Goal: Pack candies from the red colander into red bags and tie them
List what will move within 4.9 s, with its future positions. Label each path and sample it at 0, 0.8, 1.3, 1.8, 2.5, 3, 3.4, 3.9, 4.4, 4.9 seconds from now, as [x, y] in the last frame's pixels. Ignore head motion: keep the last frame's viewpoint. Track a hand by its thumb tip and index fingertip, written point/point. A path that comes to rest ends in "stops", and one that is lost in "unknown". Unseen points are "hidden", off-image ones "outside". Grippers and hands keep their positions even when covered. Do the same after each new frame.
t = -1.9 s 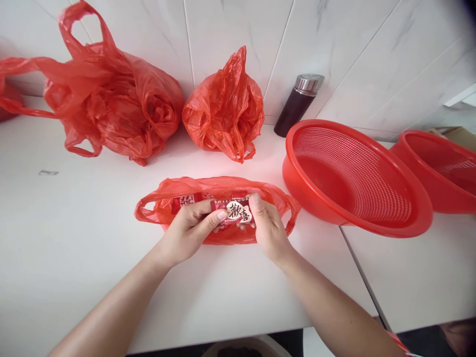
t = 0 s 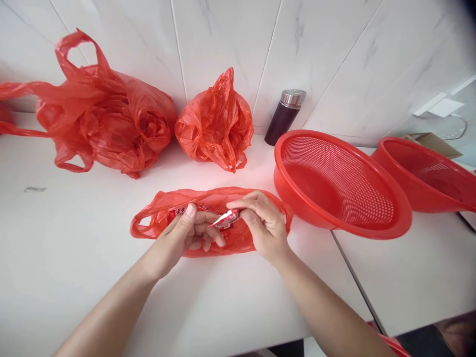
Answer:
red and white lettered candy: [225, 219] [227, 221] [229, 223] [227, 222] [233, 225] stops
orange-red candy with gold print: hidden hidden hidden hidden [252, 216] [243, 205] [242, 205] [225, 219] [228, 220] [229, 217]
left hand: [199, 205]/[225, 227] [221, 222]/[218, 226] [225, 225]/[220, 231] [221, 220]/[215, 234] [218, 217]/[215, 209] [222, 228]/[230, 222] [227, 227]/[231, 222] [218, 216]/[215, 233] [217, 216]/[215, 237] [218, 220]/[220, 232]
right hand: [241, 210]/[227, 210] [236, 205]/[245, 227] [233, 206]/[237, 228] [238, 202]/[243, 222] [253, 221]/[246, 212] [244, 208]/[239, 199] [235, 211]/[234, 199] [234, 207]/[241, 232] [234, 207]/[244, 232] [238, 202]/[244, 224]

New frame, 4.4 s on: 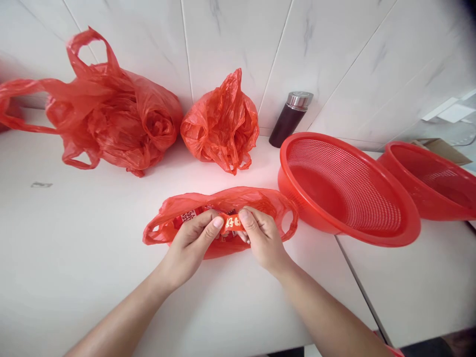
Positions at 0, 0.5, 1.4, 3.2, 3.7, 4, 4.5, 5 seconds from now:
red plastic bag: [220, 221] [220, 221] [220, 221] hidden hidden hidden [265, 304] [240, 240]
left hand: [222, 218]/[219, 239] [223, 221]/[225, 233] [166, 234]/[148, 207] unknown
right hand: [240, 209]/[249, 235] [244, 204]/[249, 226] [305, 180]/[272, 161] unknown

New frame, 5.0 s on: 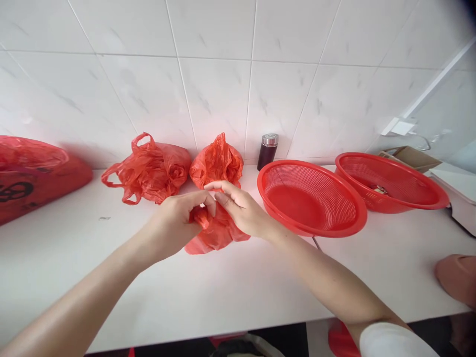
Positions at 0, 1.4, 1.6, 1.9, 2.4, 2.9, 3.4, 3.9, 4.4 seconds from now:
left hand: [195, 221]/[208, 219] [199, 210]/[204, 201] [200, 211]/[207, 203] [201, 212]/[208, 202] [202, 211]/[208, 204] [212, 212]/[211, 195] [213, 211]/[216, 199] [207, 202]/[209, 201] [190, 216]/[193, 214]
right hand: [218, 194]/[205, 191] [230, 205]/[235, 201] [232, 207]/[235, 202] [236, 210]/[235, 205] [236, 210]/[235, 203] [228, 209]/[232, 202] [229, 208]/[231, 205] [237, 200]/[234, 198] [242, 199]/[238, 200]

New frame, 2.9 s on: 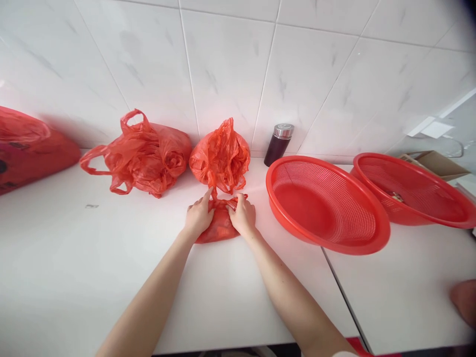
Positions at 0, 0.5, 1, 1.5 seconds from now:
red plastic bag: [219, 221] [220, 222] [217, 227] [214, 236]
left hand: [212, 208]/[212, 189] [213, 208]/[216, 194] [207, 199]/[209, 196] [186, 215]/[190, 212]
right hand: [229, 206]/[234, 198] [230, 205]/[233, 202] [241, 199]/[238, 196] [246, 198]/[242, 198]

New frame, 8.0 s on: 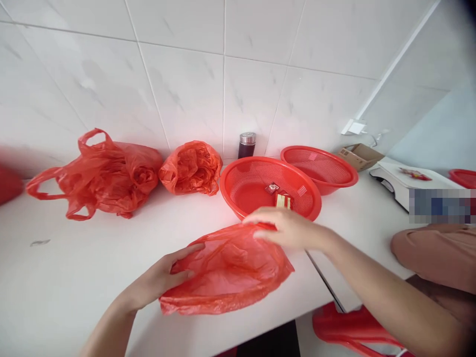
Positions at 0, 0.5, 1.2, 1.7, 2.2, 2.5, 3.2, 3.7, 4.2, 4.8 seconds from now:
red plastic bag: [227, 270] [236, 270] [232, 262] [229, 264] [222, 265] [221, 267] [227, 264] [223, 260] [230, 258] [227, 254]
small red and white snack packet: [271, 213] [264, 205] [215, 256] stops
large red cartoon snack packet: [283, 201] [283, 201] [283, 201] [276, 193] [211, 244] [211, 252] [208, 266] [212, 251] [208, 247] [209, 248]
red candy with round white label: hidden hidden hidden hidden [277, 199] [277, 199] [277, 199] [277, 199] [277, 199] [267, 197]
left hand: [193, 270]/[205, 245] [201, 260]/[212, 243] [198, 256]/[206, 235] [194, 254]/[202, 232] [189, 250]/[199, 232] [196, 250]/[195, 257] [193, 254]/[202, 234] [193, 252]/[197, 232] [205, 256]/[207, 240] [193, 247]/[195, 228]
right hand: [258, 236]/[243, 226] [264, 207]/[258, 203] [262, 197]/[256, 186] [274, 202]/[271, 187] [223, 224]/[205, 241] [218, 227]/[199, 245] [205, 269]/[209, 263] [222, 270]/[205, 229] [235, 258]/[212, 237] [267, 201]/[267, 186]

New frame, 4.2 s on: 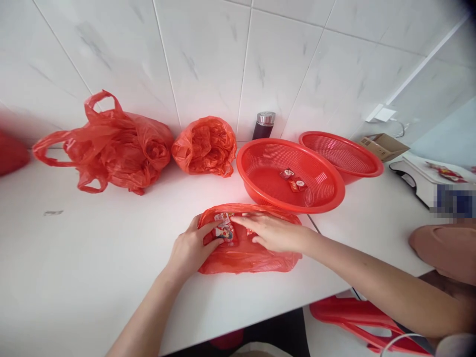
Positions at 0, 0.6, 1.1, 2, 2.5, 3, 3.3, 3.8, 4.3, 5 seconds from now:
red plastic bag: [249, 240] [250, 235] [249, 236] [228, 229] stops
maroon and pink wrapped candy: [288, 174] [286, 173] [274, 159] [226, 210] [218, 221] [222, 226] [224, 222] [216, 208] stops
red candy with round white label: [300, 183] [291, 180] [282, 176] [239, 223] hidden hidden hidden [239, 215] [219, 232] [213, 231]
orange-red candy with gold print: [293, 185] [292, 185] [280, 184] [232, 233] [232, 233] [232, 233] [232, 233] [232, 233] hidden hidden
left hand: [221, 236]/[222, 221] [211, 226]/[211, 208] [212, 225]/[213, 206] [200, 218]/[202, 212] [210, 228]/[212, 236] [214, 230]/[214, 240] [209, 224]/[212, 228] [199, 217]/[202, 211] [206, 223]/[213, 231] [203, 222]/[204, 234]
right hand: [253, 240]/[230, 218] [283, 187]/[282, 171] [276, 174]/[272, 161] [234, 205]/[225, 201] [228, 215]/[235, 227] [230, 212]/[239, 228] [230, 210]/[236, 219] [240, 221]/[235, 210] [221, 235]/[211, 224] [217, 225]/[221, 237]

